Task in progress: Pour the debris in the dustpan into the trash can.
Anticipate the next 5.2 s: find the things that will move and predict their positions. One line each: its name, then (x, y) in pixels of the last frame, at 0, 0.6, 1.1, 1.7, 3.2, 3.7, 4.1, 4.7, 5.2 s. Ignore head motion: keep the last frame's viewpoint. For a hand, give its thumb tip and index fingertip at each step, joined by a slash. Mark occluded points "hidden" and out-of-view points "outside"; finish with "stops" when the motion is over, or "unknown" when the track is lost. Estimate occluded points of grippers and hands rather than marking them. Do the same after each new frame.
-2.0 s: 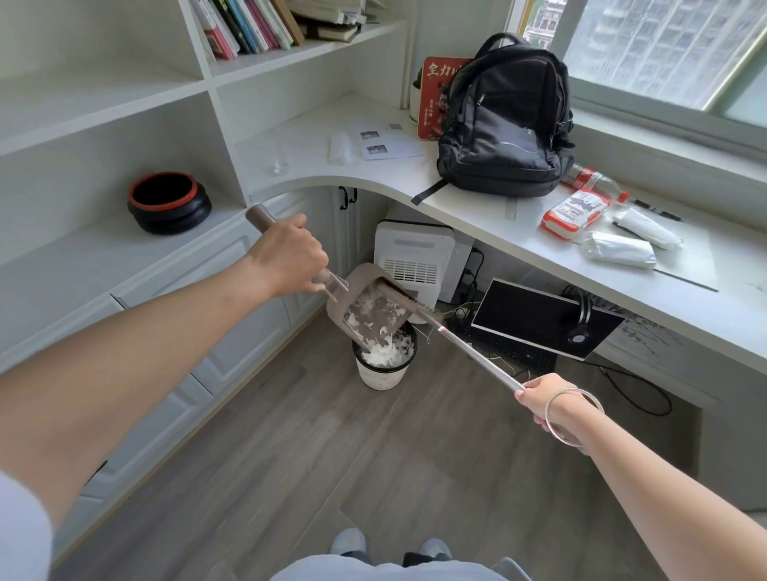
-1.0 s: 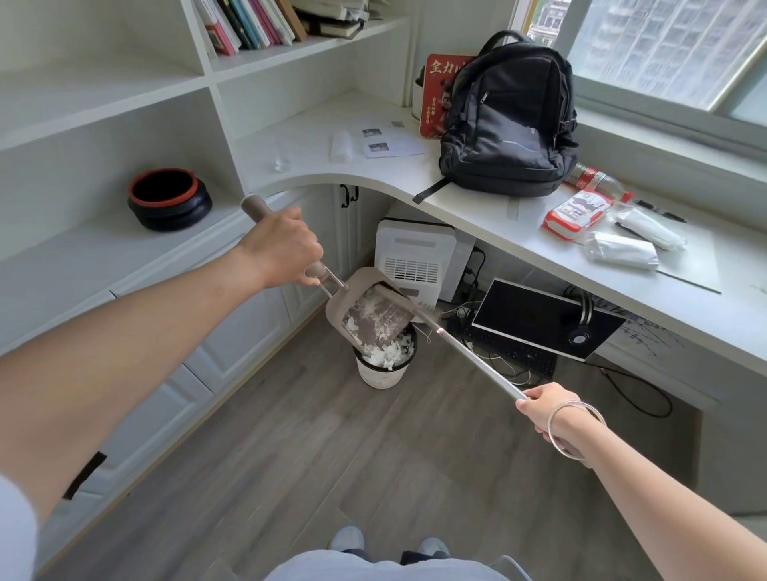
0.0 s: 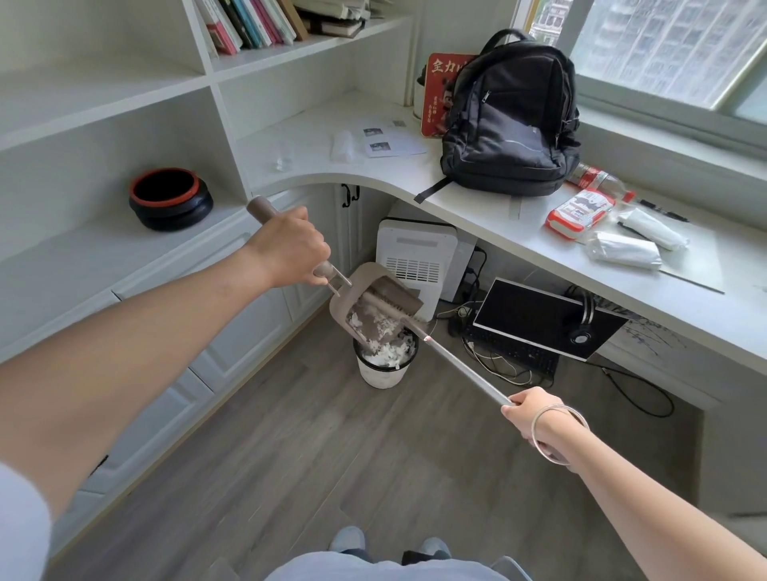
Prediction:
beige long-handled dustpan: (364, 298) (369, 298) (375, 295) (371, 299) (368, 286) (376, 279) (393, 284) (386, 277) (390, 277)
broom with metal handle: (439, 347) (432, 358) (436, 346) (431, 365) (437, 357) (453, 340) (458, 343) (475, 356) (456, 340)
left hand: (333, 274)/(303, 261) (339, 264)/(308, 254) (334, 267)/(304, 255) (316, 283)/(289, 267) (308, 268)/(283, 253) (313, 256)/(288, 240) (327, 263)/(304, 246) (319, 247)/(297, 234) (319, 248)/(297, 238)
right hand: (511, 407)/(505, 417) (497, 415)/(497, 411) (492, 407)/(491, 413) (495, 417)/(496, 411) (514, 393)/(517, 400) (543, 381)/(549, 387) (531, 374)/(539, 381) (563, 378)/(567, 381) (526, 369)/(539, 378)

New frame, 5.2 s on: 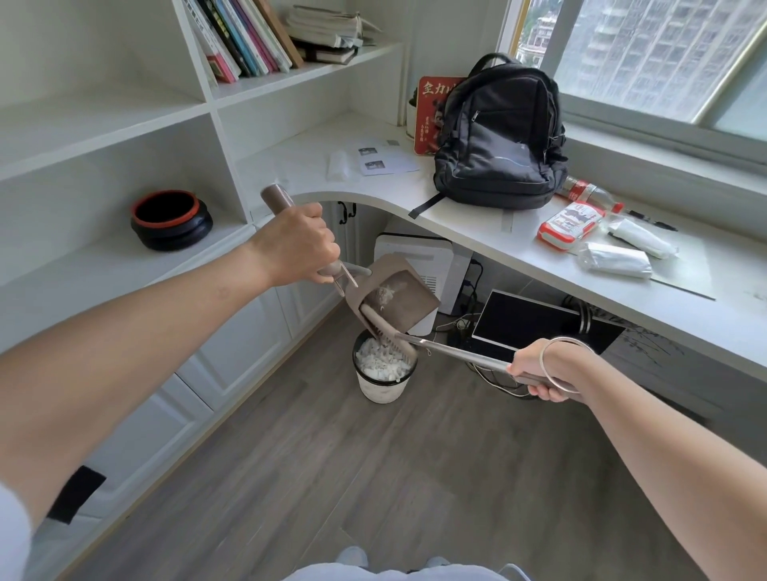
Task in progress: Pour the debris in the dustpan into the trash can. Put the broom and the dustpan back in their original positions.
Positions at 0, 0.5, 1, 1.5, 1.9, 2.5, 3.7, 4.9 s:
beige long-handled dustpan: (383, 291) (375, 285) (372, 277) (375, 294) (372, 284) (365, 275) (316, 361) (96, 487)
broom with metal handle: (451, 351) (458, 369) (463, 370) (463, 342) (459, 358) (479, 376) (420, 352) (108, 453)
left hand: (314, 264)/(292, 255) (307, 259)/(282, 246) (301, 248)/(277, 237) (317, 267)/(288, 252) (299, 266)/(276, 247) (311, 263)/(278, 240) (249, 293)/(212, 312) (72, 426)/(38, 452)
right hand: (520, 379)/(533, 387) (532, 394)/(542, 400) (549, 389)/(564, 396) (542, 365)/(563, 376) (531, 383)/(546, 391) (557, 403)/(573, 410) (465, 355)/(476, 360) (81, 400)/(82, 433)

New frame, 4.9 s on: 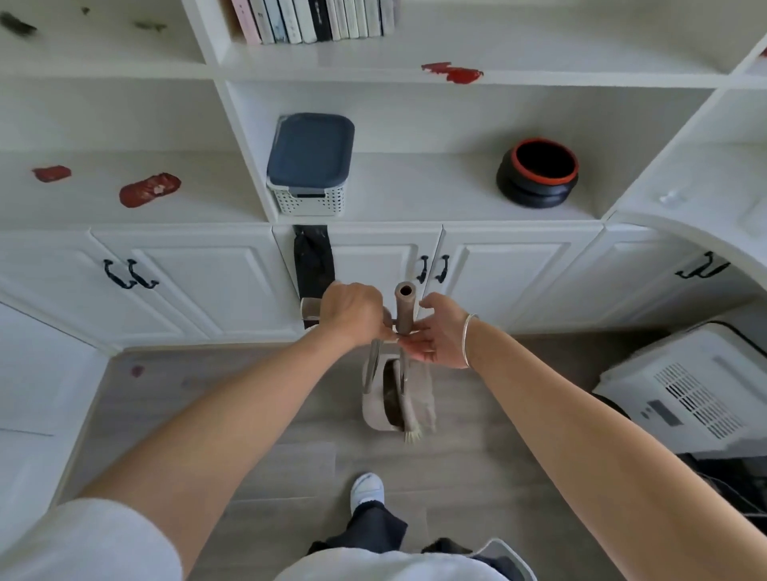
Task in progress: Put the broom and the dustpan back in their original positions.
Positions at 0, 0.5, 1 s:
beige long-handled dustpan: (383, 383) (393, 338) (392, 330)
broom with metal handle: (404, 365) (410, 323) (404, 323)
left hand: (398, 323)/(372, 325) (389, 294)/(375, 294) (385, 293)/(373, 290)
right hand: (417, 311)/(399, 333) (416, 311)/(413, 294) (418, 312)/(412, 324)

